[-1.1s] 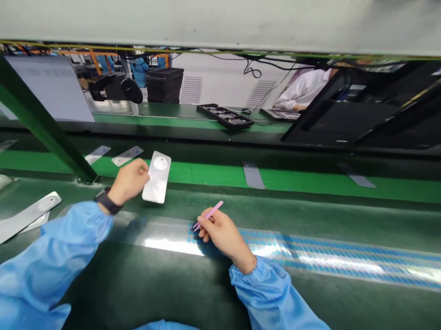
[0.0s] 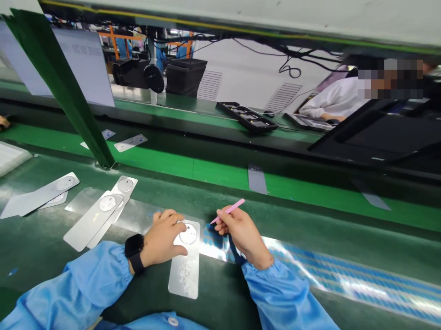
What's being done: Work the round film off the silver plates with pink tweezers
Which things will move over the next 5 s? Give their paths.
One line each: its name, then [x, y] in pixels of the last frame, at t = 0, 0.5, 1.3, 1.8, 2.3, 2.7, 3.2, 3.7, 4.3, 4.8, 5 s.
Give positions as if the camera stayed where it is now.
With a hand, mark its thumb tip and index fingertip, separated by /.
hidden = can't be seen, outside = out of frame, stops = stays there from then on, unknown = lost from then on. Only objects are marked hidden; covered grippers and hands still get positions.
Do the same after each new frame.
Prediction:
pink tweezers: [227, 212] [211, 218] [210, 218] [210, 217] [216, 214] [224, 213] [243, 208] [223, 214] [221, 216] [213, 215] [213, 216]
silver plate: [185, 259] [185, 262] [184, 262] [182, 261] [177, 258] [173, 229] [158, 153] stops
silver plate: [257, 179] [257, 179] [257, 179] [257, 179] [257, 179] [257, 179] [196, 171] [187, 161] [175, 245] [181, 257] [183, 259]
round blue film: [207, 225] [193, 235] [192, 235] [194, 234] [192, 222] [190, 212] hidden hidden hidden hidden hidden
round blue film: hidden hidden hidden hidden hidden hidden hidden hidden [205, 232] [195, 234] [196, 233]
left hand: [185, 253]/[184, 233] [187, 254]/[184, 236] [185, 252]/[186, 236] [184, 250]/[190, 241] [182, 246]/[189, 238] [179, 210]/[188, 205] [210, 165]/[207, 158] [194, 157]/[198, 152] [174, 236]/[176, 234] [189, 251]/[188, 235] [189, 251]/[188, 237]
right hand: [211, 208]/[216, 217] [197, 218]/[201, 226] [197, 219]/[200, 225] [197, 220]/[200, 224] [203, 212]/[207, 219] [214, 205]/[218, 216] [231, 202]/[230, 211] [211, 217]/[214, 220] [208, 215]/[213, 224] [199, 216]/[202, 225] [200, 216]/[203, 223]

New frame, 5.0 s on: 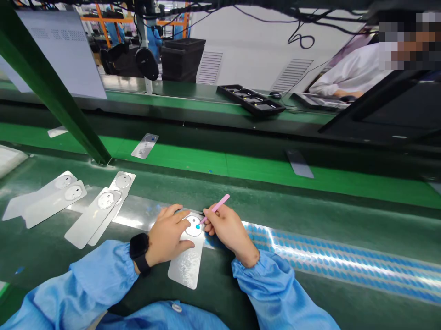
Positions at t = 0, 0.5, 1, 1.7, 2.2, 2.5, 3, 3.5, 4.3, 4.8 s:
pink tweezers: [215, 209] [214, 209] [214, 209] [221, 205] [230, 203] [228, 202] [226, 205] [231, 208] [222, 213] [209, 208]
silver plate: [187, 250] [187, 251] [188, 250] [189, 252] [206, 152] [145, 130] stops
silver plate: [92, 217] [92, 217] [92, 217] [92, 217] [92, 217] [92, 217] [94, 217] [139, 234] [184, 252] [185, 255]
round blue film: [198, 226] [198, 227] [198, 228] [196, 227] [196, 141] hidden hidden hidden hidden hidden
round blue film: hidden hidden hidden hidden hidden hidden hidden hidden [208, 234] [194, 230]
left hand: [192, 245]/[190, 230] [192, 247]/[190, 230] [191, 245]/[195, 231] [190, 243]/[193, 228] [189, 139]/[194, 135] [148, 126]/[147, 125] [107, 208]/[102, 196] [147, 206]/[146, 184] [190, 241]/[193, 221] [192, 244]/[194, 220]
right hand: [202, 210]/[205, 217] [202, 211]/[205, 218] [202, 212]/[204, 217] [207, 202]/[212, 212] [219, 195]/[221, 208] [217, 198]/[219, 208] [212, 200]/[217, 208] [213, 210]/[220, 216] [208, 217]/[214, 222] [196, 212]/[200, 218]

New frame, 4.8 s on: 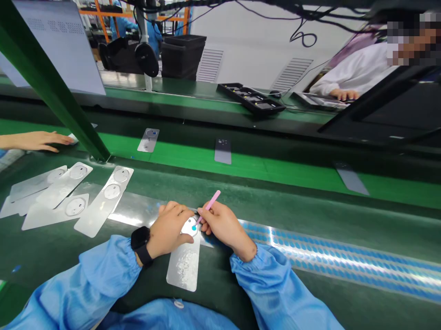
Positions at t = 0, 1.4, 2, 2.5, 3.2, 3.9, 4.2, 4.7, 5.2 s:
pink tweezers: [209, 206] [216, 203] [220, 201] [222, 201] [239, 203] [222, 219] [221, 219] [217, 208] [214, 210]
silver plate: [185, 253] [183, 251] [180, 251] [160, 141] [139, 139] stops
silver plate: [223, 150] [223, 150] [223, 150] [223, 150] [212, 142] [180, 257] [177, 263] [190, 257] [189, 256]
round blue film: hidden hidden hidden hidden hidden [207, 240] [206, 240] [199, 228] [198, 231]
left hand: [192, 242]/[194, 218] [190, 240]/[193, 231] [182, 226]/[187, 218] [174, 125]/[174, 119] [176, 142]/[179, 133] [162, 254]/[173, 232] [173, 242]/[180, 223] [194, 243]/[194, 229] [194, 244]/[193, 230]
right hand: [196, 210]/[200, 216] [202, 201]/[207, 209] [208, 197]/[212, 208] [217, 194]/[214, 205] [222, 203]/[225, 209] [209, 223]/[214, 227] [209, 221]/[214, 228] [204, 210]/[208, 218] [201, 213]/[205, 220]

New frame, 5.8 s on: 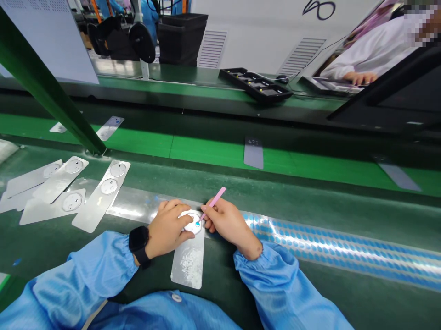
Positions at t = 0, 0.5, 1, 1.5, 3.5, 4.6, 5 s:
pink tweezers: [213, 203] [213, 203] [212, 203] [212, 203] hidden [232, 195] [236, 196]
silver plate: [188, 249] [189, 249] [190, 249] [190, 248] [120, 123] stops
silver plate: [254, 152] [254, 152] [254, 152] [254, 152] [201, 136] [190, 254] [194, 250]
left hand: [194, 235]/[192, 225] [193, 234]/[194, 230] [194, 234]/[195, 230] [193, 232]/[196, 229] [213, 148]/[209, 142] [170, 231]/[170, 230] [189, 229]/[188, 216]

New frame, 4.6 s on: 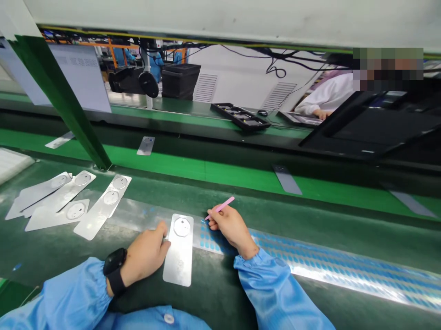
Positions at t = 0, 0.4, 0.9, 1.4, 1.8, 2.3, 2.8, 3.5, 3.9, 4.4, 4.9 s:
pink tweezers: [220, 208] [222, 208] [209, 215] [207, 214] [207, 214] [207, 214] [206, 215] [216, 210] [217, 210] stops
silver plate: [179, 249] [183, 253] [185, 259] [184, 258] [184, 258] [184, 258] [184, 259] [183, 255] [181, 255] [183, 251] [162, 158]
round blue film: [203, 221] [203, 221] [190, 233] [191, 233] [191, 233] [191, 233] [191, 232] hidden hidden hidden [176, 142]
left hand: [163, 241]/[164, 239] [182, 240]/[181, 227] [188, 247]/[186, 231] [186, 247]/[187, 233] [186, 247]/[186, 233] [186, 246]/[187, 233] [186, 245]/[189, 238] [184, 241]/[188, 233] [184, 240]/[190, 236] [186, 240]/[189, 231] [174, 147]/[178, 145]
right hand: [206, 211]/[209, 215] [208, 206]/[213, 214] [194, 215]/[198, 223] [193, 217]/[197, 225] [195, 218]/[197, 224] [195, 218]/[197, 223] [194, 220]/[196, 224] [202, 207]/[207, 215] [205, 206]/[209, 215] [204, 206]/[208, 215] [210, 201]/[209, 212]

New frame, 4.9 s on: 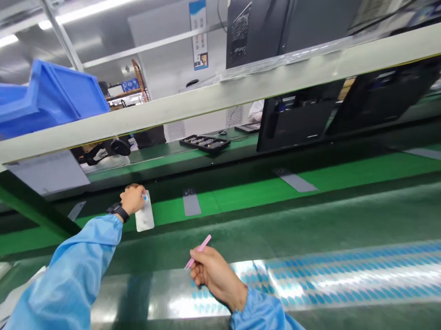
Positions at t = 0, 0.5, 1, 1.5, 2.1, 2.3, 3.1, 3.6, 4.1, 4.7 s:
pink tweezers: [198, 252] [198, 254] [208, 252] [204, 257] [201, 255] [194, 257] [194, 264] [194, 265] [196, 260] [197, 256]
silver plate: [144, 211] [126, 201] stops
silver plate: [191, 202] [181, 195] [143, 280] [163, 315] [172, 329] outside outside outside outside outside
round blue film: hidden hidden hidden [195, 286] [191, 284] [182, 288] [183, 295] stops
left hand: [144, 201]/[148, 197] [193, 202]/[188, 197] [148, 264]/[156, 256] [173, 307]/[173, 282] outside/[179, 290] [184, 329]/[179, 295] [185, 328]/[179, 300] [183, 327]/[181, 302] [180, 320]/[184, 301] [177, 316]/[180, 298]
right hand: [185, 248]/[191, 262] [188, 250]/[193, 260] [190, 257]/[199, 260] [194, 264]/[197, 268] [186, 260]/[198, 268] [180, 263]/[190, 272] [182, 271]/[187, 281] [183, 273]/[187, 279] [183, 265]/[188, 273] [184, 259]/[189, 269]

